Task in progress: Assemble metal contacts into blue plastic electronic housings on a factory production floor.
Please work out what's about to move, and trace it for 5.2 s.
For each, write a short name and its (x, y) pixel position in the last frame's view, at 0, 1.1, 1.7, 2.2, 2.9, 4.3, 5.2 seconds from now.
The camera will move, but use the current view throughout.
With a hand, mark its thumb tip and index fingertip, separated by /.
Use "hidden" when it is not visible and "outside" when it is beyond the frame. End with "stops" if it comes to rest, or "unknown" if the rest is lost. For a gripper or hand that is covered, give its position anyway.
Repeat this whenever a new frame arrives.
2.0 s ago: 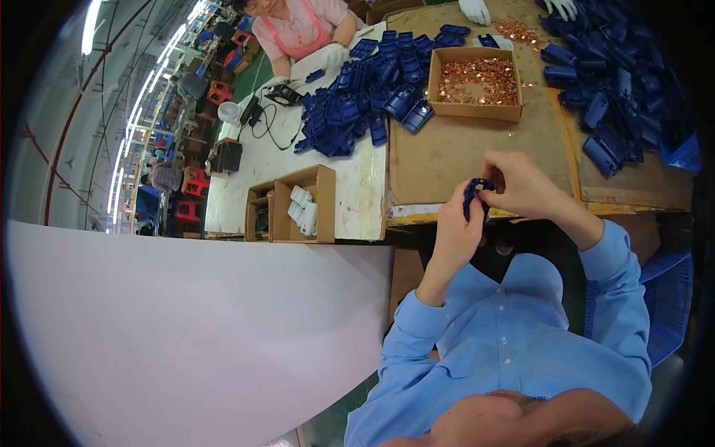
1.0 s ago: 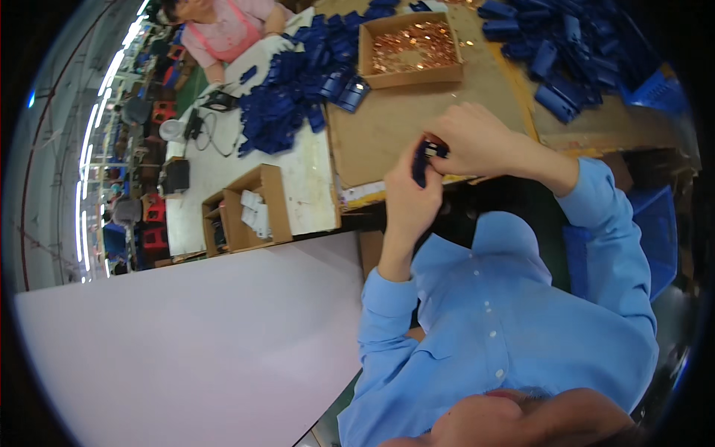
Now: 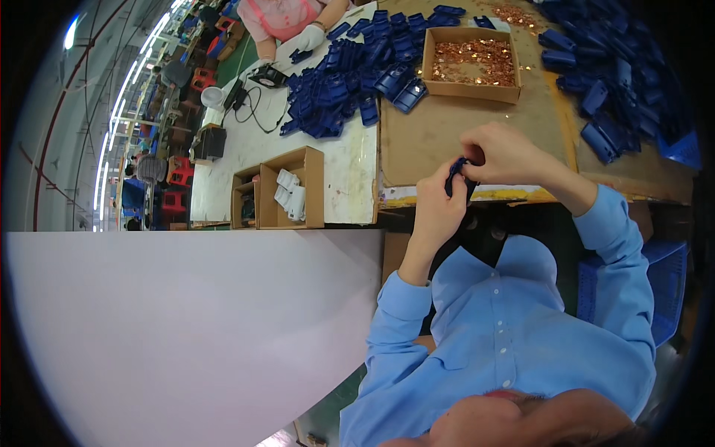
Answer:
blue plastic housing: (457, 177) (298, 109) hidden hidden hidden hidden hidden
blue plastic housing: hidden hidden hidden (417, 158) (453, 230) (474, 181) (473, 187)
left hand: (460, 173)/(463, 160) (299, 101)/(297, 106) (337, 97)/(333, 93) (402, 148)/(407, 141) (442, 214)/(454, 213) (472, 161)/(481, 164) (473, 188)/(477, 176)
right hand: (471, 169)/(486, 161) (565, 85)/(566, 74) (574, 74)/(576, 70) (462, 106)/(454, 97) (467, 68)/(465, 66) (531, 154)/(527, 151) (482, 184)/(485, 176)

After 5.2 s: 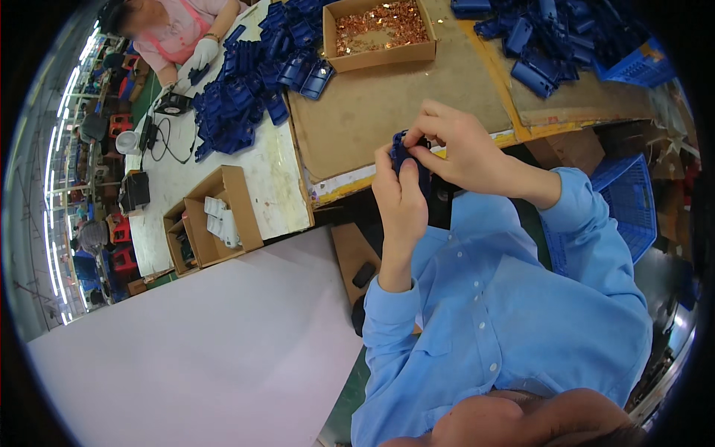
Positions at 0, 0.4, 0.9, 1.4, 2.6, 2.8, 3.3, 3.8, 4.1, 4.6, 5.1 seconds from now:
blue plastic housing: (407, 159) (412, 160) (417, 162) (417, 163) (410, 166) (393, 160) (254, 123) (211, 103) (240, 95) stops
blue plastic housing: hidden hidden hidden hidden hidden hidden hidden hidden (463, 0) (379, 130) (335, 181)
small copper contact: (404, 143) (411, 146) (422, 146) (425, 146) (415, 154) (397, 145) hidden hidden hidden hidden hidden
left hand: (406, 160)/(409, 146) (409, 155)/(413, 148) (418, 154)/(422, 151) (420, 155)/(424, 153) (417, 164)/(420, 154) (397, 158)/(399, 152) (262, 115)/(248, 114) (216, 104)/(201, 103) (231, 90)/(213, 84) (365, 124)/(361, 114) (317, 174)/(319, 171)
right hand: (416, 153)/(417, 144) (420, 153)/(424, 136) (425, 149)/(434, 137) (429, 151)/(439, 137) (421, 158)/(425, 142) (406, 151)/(406, 134) (422, 77)/(424, 59) (477, 13)/outside (481, 8)/outside (390, 124)/(374, 121) (377, 34)/(372, 29)

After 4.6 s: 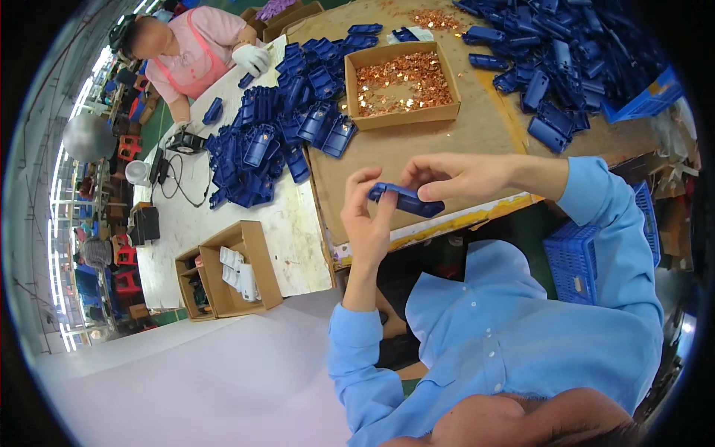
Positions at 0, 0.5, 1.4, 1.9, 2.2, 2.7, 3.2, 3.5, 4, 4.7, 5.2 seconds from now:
blue plastic housing: (407, 200) (360, 246) (366, 244) (394, 219) (412, 221) (410, 222) (414, 221) (420, 222) (426, 222) stops
small copper contact: hidden hidden hidden (423, 107) (445, 147) (431, 208) (405, 205) (411, 201) (422, 203) (427, 206) (429, 204)
left hand: (392, 193)/(388, 181) (342, 239)/(343, 235) (355, 231)/(361, 223) (383, 202)/(396, 195) (408, 203)/(416, 202) (402, 205)/(414, 203) (411, 224)/(410, 201) (412, 220)/(414, 201) (420, 213)/(424, 206) (426, 213)/(428, 207) (431, 213)/(432, 207)
right hand: (420, 198)/(403, 191) (397, 85)/(392, 80) (389, 83)/(394, 72) (434, 105)/(429, 103) (454, 145)/(449, 144) (441, 203)/(437, 202) (417, 210)/(415, 203) (417, 201)/(420, 183) (430, 206)/(438, 190) (436, 205)/(441, 188) (437, 209)/(442, 192)

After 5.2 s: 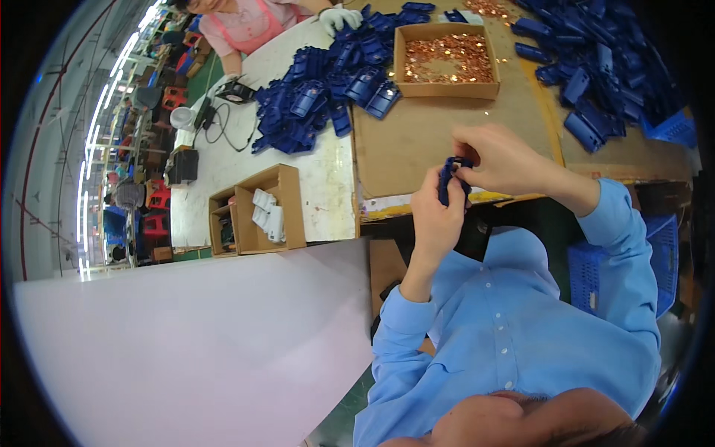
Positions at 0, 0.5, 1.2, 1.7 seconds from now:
blue plastic housing: (451, 180) (433, 172) (283, 117) hidden
blue plastic housing: (533, 53) (533, 53) (524, 52) (504, 48)
left hand: (457, 176)/(459, 172) (440, 175)/(435, 167) (285, 111)/(279, 118) (293, 108)/(278, 111)
right hand: (462, 172)/(469, 157) (447, 164)/(452, 151) (535, 59)/(532, 54) (519, 62)/(517, 55)

